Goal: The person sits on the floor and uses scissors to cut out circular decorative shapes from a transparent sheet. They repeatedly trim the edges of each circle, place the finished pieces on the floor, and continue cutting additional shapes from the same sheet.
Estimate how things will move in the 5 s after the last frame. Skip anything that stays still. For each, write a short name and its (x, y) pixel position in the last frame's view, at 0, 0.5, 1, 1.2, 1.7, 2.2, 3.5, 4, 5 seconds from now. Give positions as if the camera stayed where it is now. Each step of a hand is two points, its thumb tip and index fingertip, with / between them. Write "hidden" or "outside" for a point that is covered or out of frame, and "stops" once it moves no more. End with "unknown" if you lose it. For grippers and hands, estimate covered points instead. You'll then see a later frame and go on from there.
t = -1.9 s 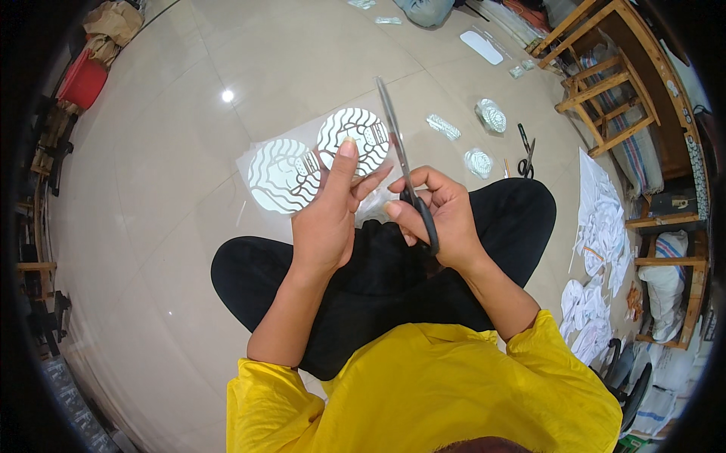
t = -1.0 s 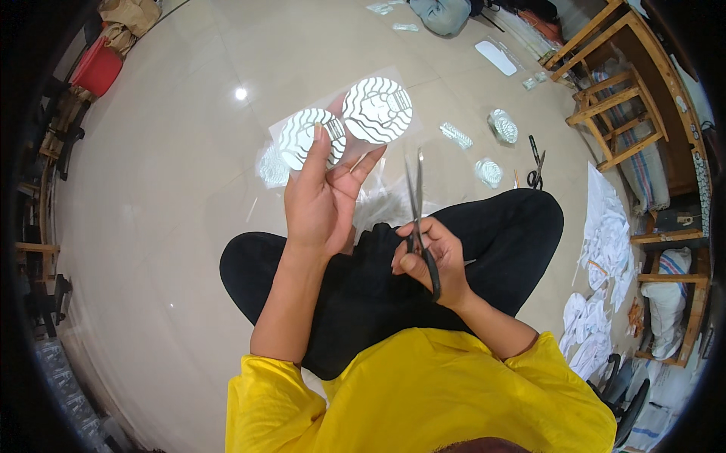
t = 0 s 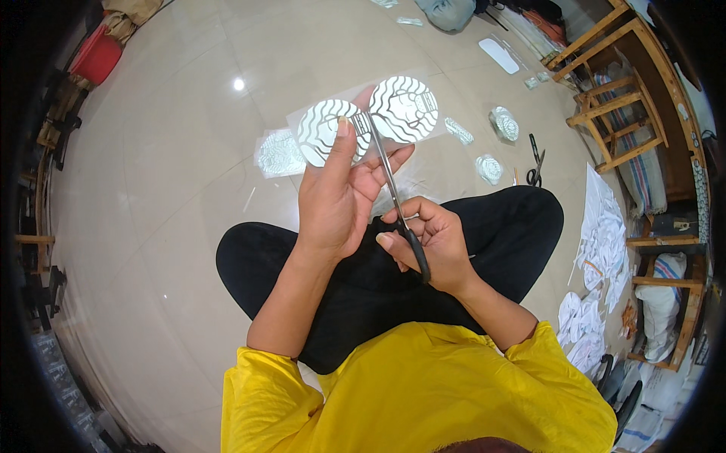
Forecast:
black-handled scissors: (398, 208) (399, 200) (402, 192) (402, 189) (465, 169) (473, 172) (473, 167) (473, 171) (486, 178)
transparent sheet with two patterned circles: (368, 120) (377, 128) (386, 132) (387, 132) (385, 143) (436, 181) (449, 160) (485, 170) (489, 169)
left hand: (341, 119)/(365, 98) (352, 126)/(373, 105) (359, 128)/(379, 108) (363, 130)/(379, 110) (364, 132)/(375, 117) (403, 161)/(421, 141) (436, 154)/(428, 150) (483, 163)/(476, 157) (439, 152)/(448, 133)
right hand: (382, 241)/(388, 221) (383, 234)/(388, 211) (383, 224)/(391, 207) (384, 221)/(391, 205) (429, 185)/(448, 165) (448, 183)/(452, 163) (459, 187)/(479, 173) (461, 186)/(475, 174) (465, 190)/(474, 175)

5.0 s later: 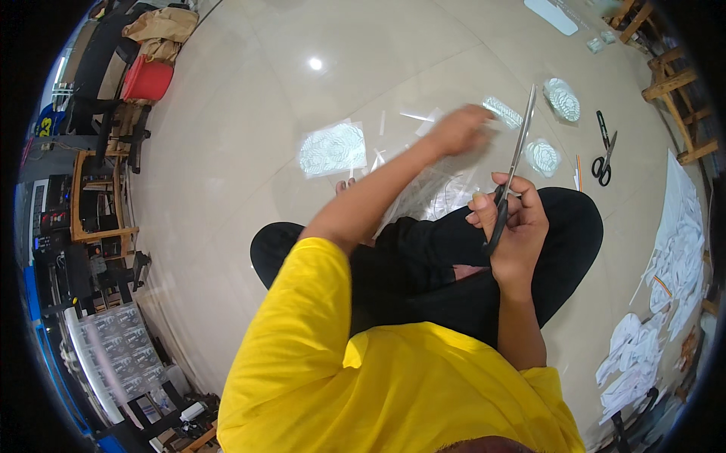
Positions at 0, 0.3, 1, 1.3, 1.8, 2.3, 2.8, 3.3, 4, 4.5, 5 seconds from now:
black-handled scissors: (507, 183) (499, 179) (485, 178) (470, 162) (422, 153) (435, 148) (421, 184) (426, 173) (420, 195) (395, 233) (391, 227)
transparent sheet with two patterned circles: (332, 149) (332, 149) (321, 157) (337, 148) (269, 227) (304, 205) (229, 198) (252, 192) (236, 187) (174, 244) (175, 245)
left hand: (486, 138)/(495, 116) (346, 156)/(335, 124) (338, 147)/(329, 130) (379, 100)/(378, 92) (347, 148)/(354, 117) (377, 161)/(374, 124) (327, 138)/(317, 111) (312, 120)/(312, 99) (303, 125)/(299, 111) (276, 152)/(277, 129) (279, 149)/(281, 126)
right hand: (476, 199)/(494, 178) (467, 199)/(484, 178) (459, 189)/(475, 176) (440, 180)/(462, 158) (395, 179)/(411, 148) (413, 175)/(428, 148) (398, 209)/(411, 184) (411, 196)/(418, 175) (401, 223)/(409, 200) (381, 262)/(386, 235) (377, 260)/(382, 233)

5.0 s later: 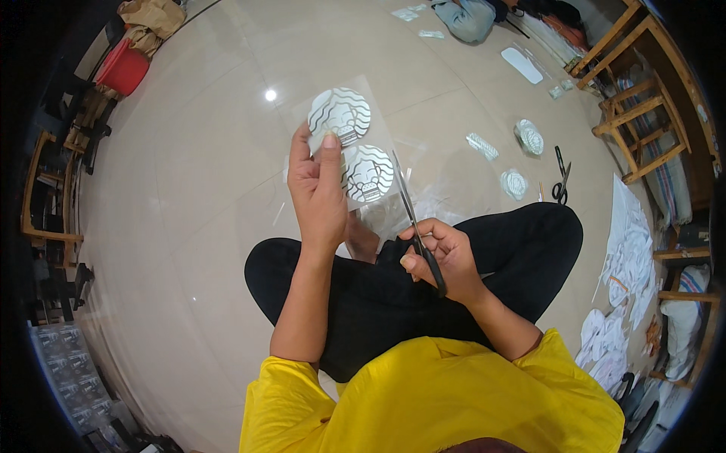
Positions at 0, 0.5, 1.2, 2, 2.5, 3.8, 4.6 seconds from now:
black-handled scissors: (416, 230) (418, 229) (418, 230) (418, 229) (423, 219) (432, 202) (441, 193)
transparent sheet with two patterned circles: (354, 145) (356, 145) (357, 146) (358, 147) (374, 154) (391, 166) (403, 178)
left hand: (330, 134)/(323, 116) (331, 135)/(326, 116) (333, 136)/(327, 117) (333, 138)/(326, 121) (350, 143)/(341, 124) (372, 154)/(364, 133) (386, 163)/(382, 140)
right hand: (404, 261)/(404, 237) (406, 260)/(407, 239) (406, 260)/(409, 240) (406, 260)/(410, 241) (409, 249)/(413, 231) (412, 234)/(419, 216) (423, 218)/(426, 201)

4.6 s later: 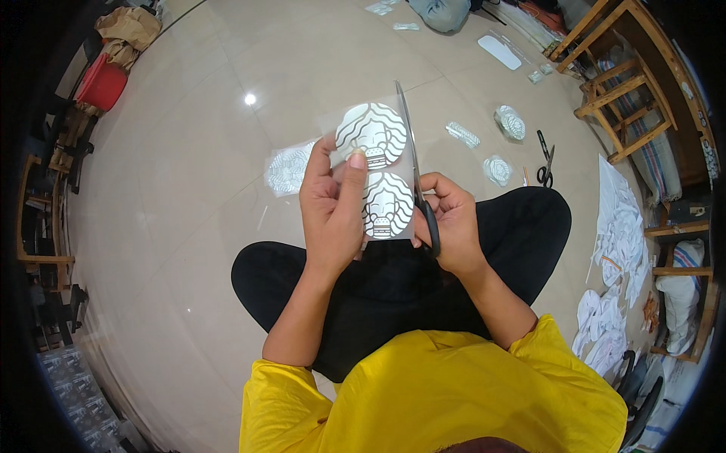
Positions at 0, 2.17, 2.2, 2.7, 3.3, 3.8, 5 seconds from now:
black-handled scissors: (417, 183) (399, 205) (400, 205) (399, 203) (399, 198) (403, 192) (431, 154)
transparent sheet with two patterned circles: (377, 171) (309, 153) (310, 153) (311, 156) (313, 157) (319, 158) (356, 140)
left hand: (357, 157)/(353, 134) (331, 147)/(345, 133) (331, 147)/(345, 134) (332, 150)/(345, 132) (334, 152)/(349, 134) (342, 154)/(356, 142) (364, 150)/(373, 142)
right hand: (401, 210)/(402, 192) (385, 241)/(387, 214) (385, 240)/(387, 213) (384, 239)/(387, 214) (383, 234)/(388, 211) (385, 227)/(389, 204) (398, 182)/(414, 154)

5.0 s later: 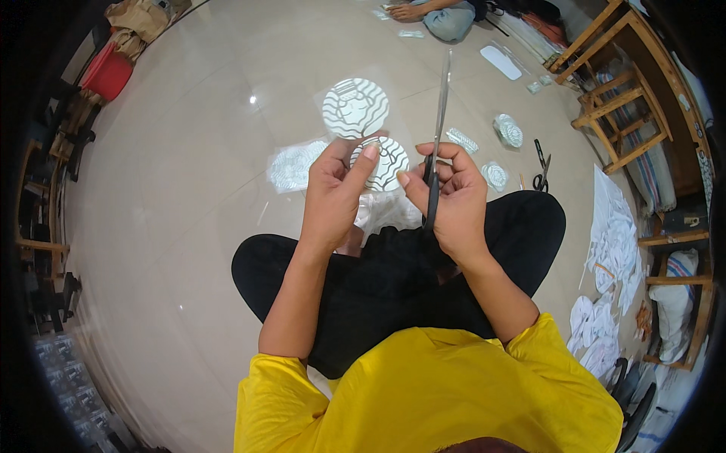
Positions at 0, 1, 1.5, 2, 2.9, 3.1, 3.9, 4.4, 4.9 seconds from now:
black-handled scissors: (436, 153) (422, 222) (423, 216) (423, 206) (429, 195) (431, 191) (470, 137) (459, 123) (417, 195)
transparent sheet with two patterned circles: (365, 136) (358, 134) (364, 137) (372, 144) (384, 155) (386, 157) (388, 178) (373, 148) (317, 145)
left hand: (372, 146)/(381, 139) (366, 143)/(373, 131) (372, 148)/(377, 138) (377, 156)/(385, 146) (390, 168)/(400, 158) (392, 169)/(401, 158) (390, 190)/(395, 182) (384, 176)/(384, 127) (337, 143)/(348, 129)
right hand: (403, 178)/(419, 152) (408, 252)/(412, 232) (409, 246)/(414, 228) (408, 235)/(413, 218) (408, 220)/(416, 201) (410, 217)/(416, 198) (440, 153)/(442, 134) (425, 131)/(439, 115) (398, 224)/(402, 200)

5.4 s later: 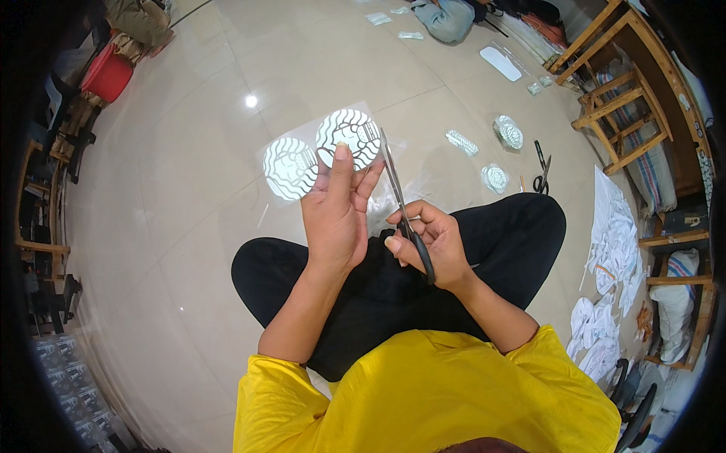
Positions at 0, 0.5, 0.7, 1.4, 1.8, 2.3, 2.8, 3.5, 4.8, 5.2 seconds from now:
black-handled scissors: (403, 211) (404, 209) (403, 207) (408, 199) (437, 141) (430, 222) (396, 219) (396, 217) (394, 205) (397, 199)
transparent sheet with two patterned circles: (320, 153) (321, 154) (320, 153) (325, 156) (343, 156) (347, 133) (362, 138) (364, 141) (376, 147) (381, 148)
left hand: (341, 150)/(352, 140) (343, 150)/(352, 139) (344, 151)/(353, 140) (347, 152)/(359, 142) (359, 157)/(372, 142) (326, 142)/(333, 113) (339, 145)/(354, 116) (338, 148)/(353, 117) (350, 155)/(367, 131) (354, 156)/(373, 133)
right hand: (389, 243)/(392, 222) (389, 242)/(392, 220) (389, 240)/(393, 221) (391, 234)/(396, 215) (405, 164)/(415, 137) (409, 249)/(414, 225) (385, 257)/(387, 234) (384, 252)/(387, 230) (380, 235)/(390, 216) (380, 232)/(399, 209)

